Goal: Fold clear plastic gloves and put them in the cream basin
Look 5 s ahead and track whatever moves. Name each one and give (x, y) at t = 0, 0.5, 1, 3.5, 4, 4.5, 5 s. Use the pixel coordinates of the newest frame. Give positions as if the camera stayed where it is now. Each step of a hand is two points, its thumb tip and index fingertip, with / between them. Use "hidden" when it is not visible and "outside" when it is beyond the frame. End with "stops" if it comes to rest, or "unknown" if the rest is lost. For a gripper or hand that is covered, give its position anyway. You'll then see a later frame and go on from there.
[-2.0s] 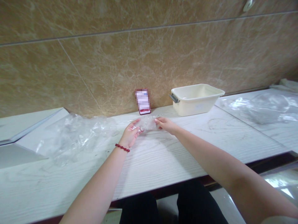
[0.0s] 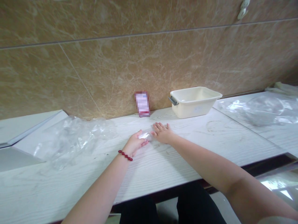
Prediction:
clear plastic glove: (148, 134) (143, 126) (148, 123) hidden hidden (185, 99) hidden
left hand: (148, 140)/(142, 129) (144, 131)/(135, 121) unknown
right hand: (152, 131)/(153, 125) (146, 129)/(144, 135) (150, 126)/(150, 126) unknown

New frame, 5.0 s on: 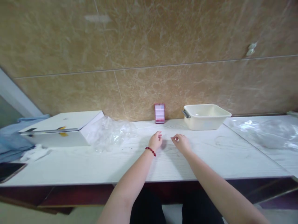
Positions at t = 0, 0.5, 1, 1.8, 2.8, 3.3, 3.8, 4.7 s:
clear plastic glove: hidden hidden (116, 129) (129, 123) (163, 153) (159, 156) (165, 173) (168, 137)
left hand: (160, 137)/(162, 132) (131, 126)/(131, 122) (112, 135)/(113, 137) (128, 125)/(127, 125) (157, 148)/(158, 147) (155, 142)/(156, 143) (162, 149)/(163, 154) (156, 118)/(154, 118)
right hand: (173, 138)/(174, 140) (177, 137)/(175, 138) (177, 137)/(175, 139) (173, 137)/(171, 138) (175, 133)/(174, 131) (183, 155)/(171, 155) (172, 150)/(168, 149) unknown

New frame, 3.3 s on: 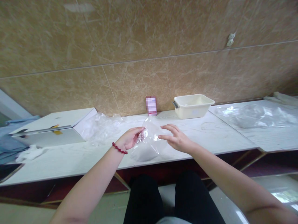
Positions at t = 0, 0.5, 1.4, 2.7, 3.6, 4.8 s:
clear plastic glove: (149, 141) (154, 153) (159, 126) (155, 137) (153, 135) (154, 131)
left hand: (145, 129)/(146, 130) (152, 135)/(153, 139) (146, 110)/(145, 110) (151, 150)/(154, 145) (176, 157)/(169, 144) (173, 153)/(166, 141)
right hand: (169, 138)/(158, 138) (158, 133)/(156, 134) unknown

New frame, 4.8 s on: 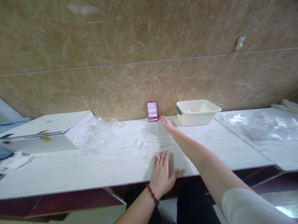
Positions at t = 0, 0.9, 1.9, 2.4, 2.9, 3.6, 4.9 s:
left hand: (176, 170)/(168, 153) (159, 148)/(160, 140) (135, 137)/(131, 136) (136, 135)/(136, 137) (142, 138)/(141, 134) (149, 141)/(146, 137) (146, 147)/(146, 141)
right hand: (161, 119)/(159, 117) (159, 151)/(159, 141) (153, 145)/(154, 138) (144, 155)/(144, 157) (150, 139)/(149, 136) (152, 141)/(147, 134) (157, 142)/(153, 144)

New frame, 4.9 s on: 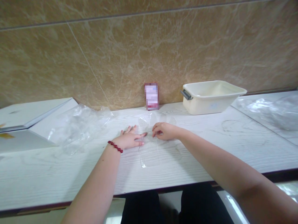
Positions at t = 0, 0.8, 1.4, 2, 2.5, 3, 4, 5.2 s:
clear plastic glove: (157, 139) (158, 140) (158, 141) (160, 140) (162, 138) (164, 134) stops
left hand: (145, 143)/(144, 134) (142, 149)/(143, 133) (138, 154)/(142, 132) (143, 130)/(142, 122) (153, 128)/(153, 124) (164, 126)/(165, 122) (163, 125)/(161, 120) (157, 125)/(160, 121)
right hand: (159, 135)/(153, 138) (157, 137)/(154, 132) (157, 137)/(153, 131) (175, 121)/(175, 122) (177, 118)/(177, 118) (173, 116)/(171, 115) (165, 114)/(162, 116) (173, 132)/(167, 126)

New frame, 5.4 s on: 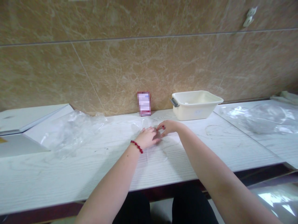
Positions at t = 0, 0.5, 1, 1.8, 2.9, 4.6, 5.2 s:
clear plastic glove: (153, 140) (150, 140) (149, 140) (149, 142) (156, 158) (150, 146) (151, 144)
left hand: (159, 139)/(160, 134) (156, 142)/(154, 135) (143, 142)/(143, 135) (140, 163)/(142, 163) (140, 176)/(143, 175) unknown
right hand: (162, 137)/(157, 130) (163, 137)/(158, 130) (163, 137)/(158, 130) (166, 137)/(161, 131) (175, 178)/(169, 152) (162, 139)/(162, 137) (164, 142)/(162, 133)

